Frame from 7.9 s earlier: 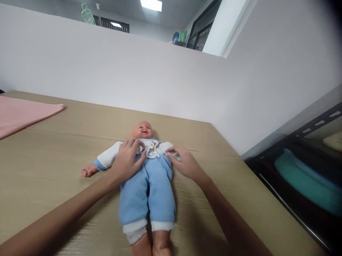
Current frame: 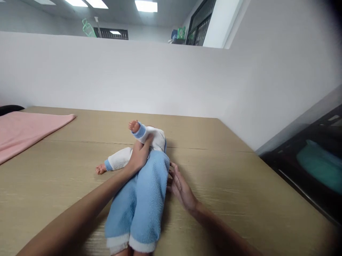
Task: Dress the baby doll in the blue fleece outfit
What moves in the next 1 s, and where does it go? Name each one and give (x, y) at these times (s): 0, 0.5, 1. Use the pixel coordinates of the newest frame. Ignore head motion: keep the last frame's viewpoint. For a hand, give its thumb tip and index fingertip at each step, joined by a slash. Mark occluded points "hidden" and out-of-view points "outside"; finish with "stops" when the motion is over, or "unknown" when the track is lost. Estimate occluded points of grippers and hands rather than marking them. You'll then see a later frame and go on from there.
baby doll in blue fleece outfit: (144, 178) (151, 182) (152, 185)
left hand: (153, 135)/(153, 133) (144, 154)/(143, 147) (139, 158)/(139, 158)

